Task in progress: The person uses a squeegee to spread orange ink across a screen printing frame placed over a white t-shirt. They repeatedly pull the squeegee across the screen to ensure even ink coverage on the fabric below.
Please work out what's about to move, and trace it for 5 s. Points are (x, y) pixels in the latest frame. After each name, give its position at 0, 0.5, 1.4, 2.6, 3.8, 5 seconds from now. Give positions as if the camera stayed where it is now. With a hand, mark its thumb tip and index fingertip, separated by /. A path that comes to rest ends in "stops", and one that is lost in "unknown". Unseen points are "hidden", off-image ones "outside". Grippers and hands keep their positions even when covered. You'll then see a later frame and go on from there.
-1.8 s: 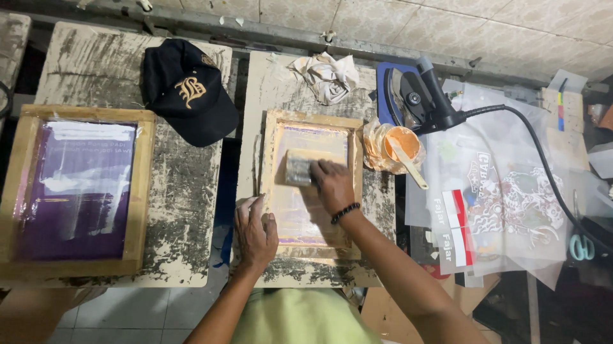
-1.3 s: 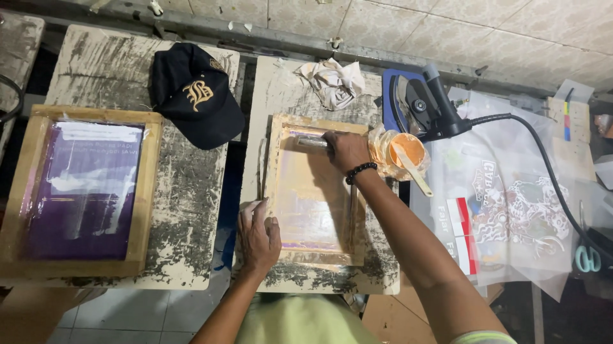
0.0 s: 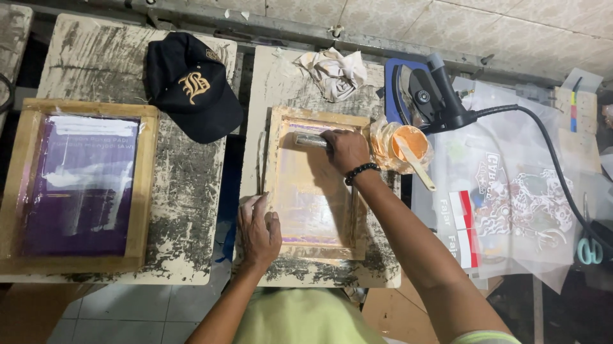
squeegee with dark metal handle: (313, 140) (312, 188) (314, 146) (315, 141) (315, 136) (315, 155)
right hand: (330, 151)/(331, 147) (328, 199)/(329, 195) (329, 156)/(328, 154) (334, 150)/(333, 148) (330, 145)/(330, 142) (331, 162)/(326, 157)

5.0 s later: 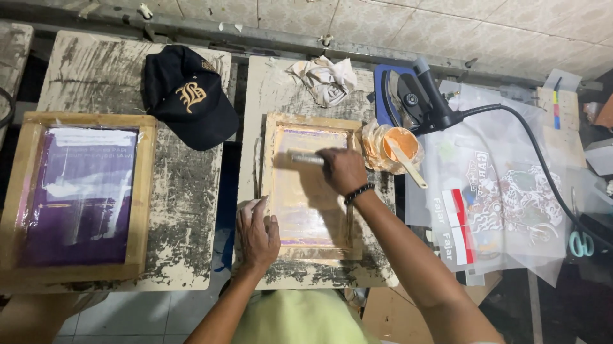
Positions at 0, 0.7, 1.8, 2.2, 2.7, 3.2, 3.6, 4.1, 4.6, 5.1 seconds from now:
squeegee with dark metal handle: (309, 159) (310, 181) (301, 207) (303, 170) (308, 140) (309, 203) (304, 188) (309, 148) (299, 215) (310, 207)
right hand: (325, 165)/(320, 160) (326, 190)/(321, 183) (320, 214)/(317, 215) (315, 173)/(309, 166) (325, 149)/(324, 146) (325, 212)/(323, 206) (315, 196)/(311, 188) (325, 157)/(325, 154) (314, 221)/(313, 221) (321, 220)/(319, 206)

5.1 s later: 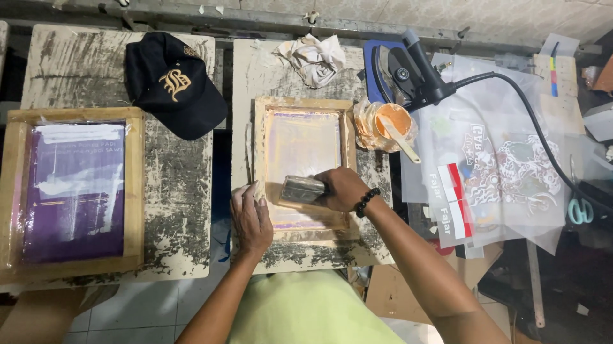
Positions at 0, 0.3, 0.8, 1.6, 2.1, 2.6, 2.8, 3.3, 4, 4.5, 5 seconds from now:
squeegee with dark metal handle: (304, 190) (293, 194) (295, 158) (343, 129) (358, 167) (358, 173) (363, 178) stops
wooden screen printing frame with orange ink: (306, 168) (306, 168) (306, 168) (306, 168) (306, 168) (306, 168) (306, 168) (306, 168) (305, 170) (311, 169) (318, 166)
left hand: (259, 198)/(259, 181) (259, 198)/(258, 181) (256, 195)/(257, 178) (278, 204)/(270, 185) (314, 219)/(313, 192) (301, 220)/(299, 196) (271, 219)/(244, 192) (266, 233)/(246, 215) (262, 236)/(237, 214) (260, 224)/(240, 208) (263, 210)/(243, 196)
right hand: (315, 202)/(313, 188) (308, 209)/(306, 195) (313, 177)/(311, 162) (338, 153)/(343, 142) (347, 173)/(359, 175) (342, 180)/(358, 180) (374, 191)/(368, 189) (347, 225)/(356, 223) (355, 226)/(360, 225) (365, 216)/(372, 216) (384, 197)/(386, 207)

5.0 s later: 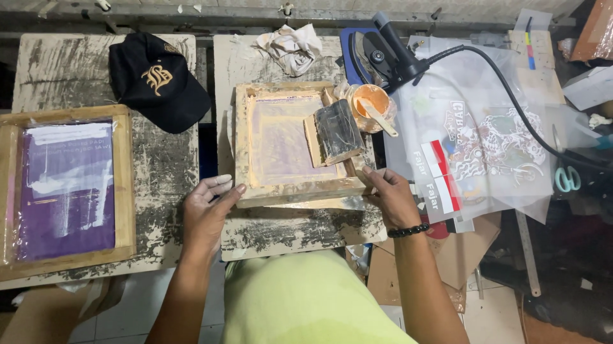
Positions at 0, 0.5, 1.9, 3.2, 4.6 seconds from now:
squeegee with dark metal handle: (333, 134) (333, 134) (310, 100) (280, 134) (279, 122)
left hand: (244, 187)/(227, 177) (248, 201)/(233, 191) (270, 173)/(261, 157) (265, 168)/(257, 153) (264, 170)/(255, 154)
right hand: (363, 168)/(366, 180) (351, 187)/(358, 192) (322, 121)/(337, 113) (304, 155)/(300, 154) (303, 140)/(302, 140)

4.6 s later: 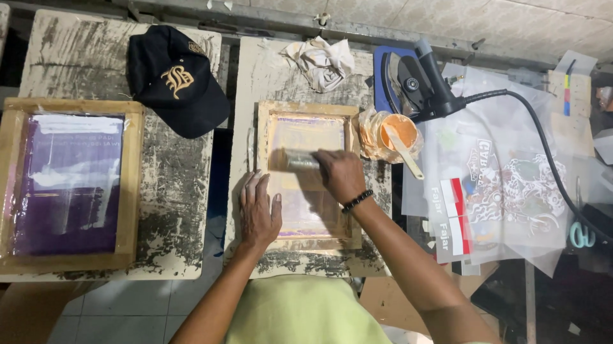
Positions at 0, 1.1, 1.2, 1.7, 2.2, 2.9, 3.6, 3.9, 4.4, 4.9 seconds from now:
squeegee with dark metal handle: (304, 161) (306, 186) (307, 162) (309, 157) (295, 179) (308, 183) (302, 200) (303, 155) (310, 127) (310, 199)
right hand: (320, 165)/(319, 165) (323, 192)/(322, 189) (325, 167)/(321, 164) (325, 165)/(324, 162) (312, 181)/(311, 182) (325, 186)/(320, 184) (320, 202)/(319, 203) (317, 160)/(311, 151) (328, 135)/(330, 136) (328, 209)/(324, 203)

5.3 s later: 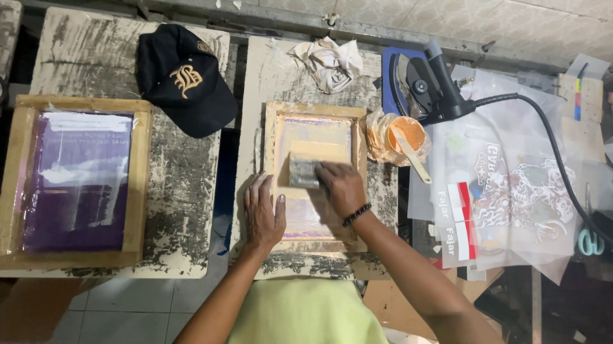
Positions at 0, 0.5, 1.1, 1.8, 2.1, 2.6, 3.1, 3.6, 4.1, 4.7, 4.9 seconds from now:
squeegee with dark metal handle: (307, 173) (309, 134) (311, 160) (313, 144) (310, 204) (350, 183) (357, 197) (356, 199) (356, 199) (363, 198) (363, 193)
left hand: (280, 195)/(273, 176) (280, 196)/(273, 177) (277, 196)/(271, 176) (277, 195)/(271, 176) (275, 196)/(271, 176) (272, 198)/(262, 179) (270, 226)/(249, 206) (275, 245)/(255, 221) (269, 238)/(247, 219) stops
right hand: (324, 178)/(317, 173) (325, 141)/(327, 142) (327, 169)/(321, 161) (329, 153)/(332, 150) (328, 208)/(327, 207) (348, 183)/(360, 178) (361, 197)/(373, 197) (355, 249)/(362, 236) (362, 247)/(370, 236) (374, 221)/(381, 245) (378, 216)/(384, 238)

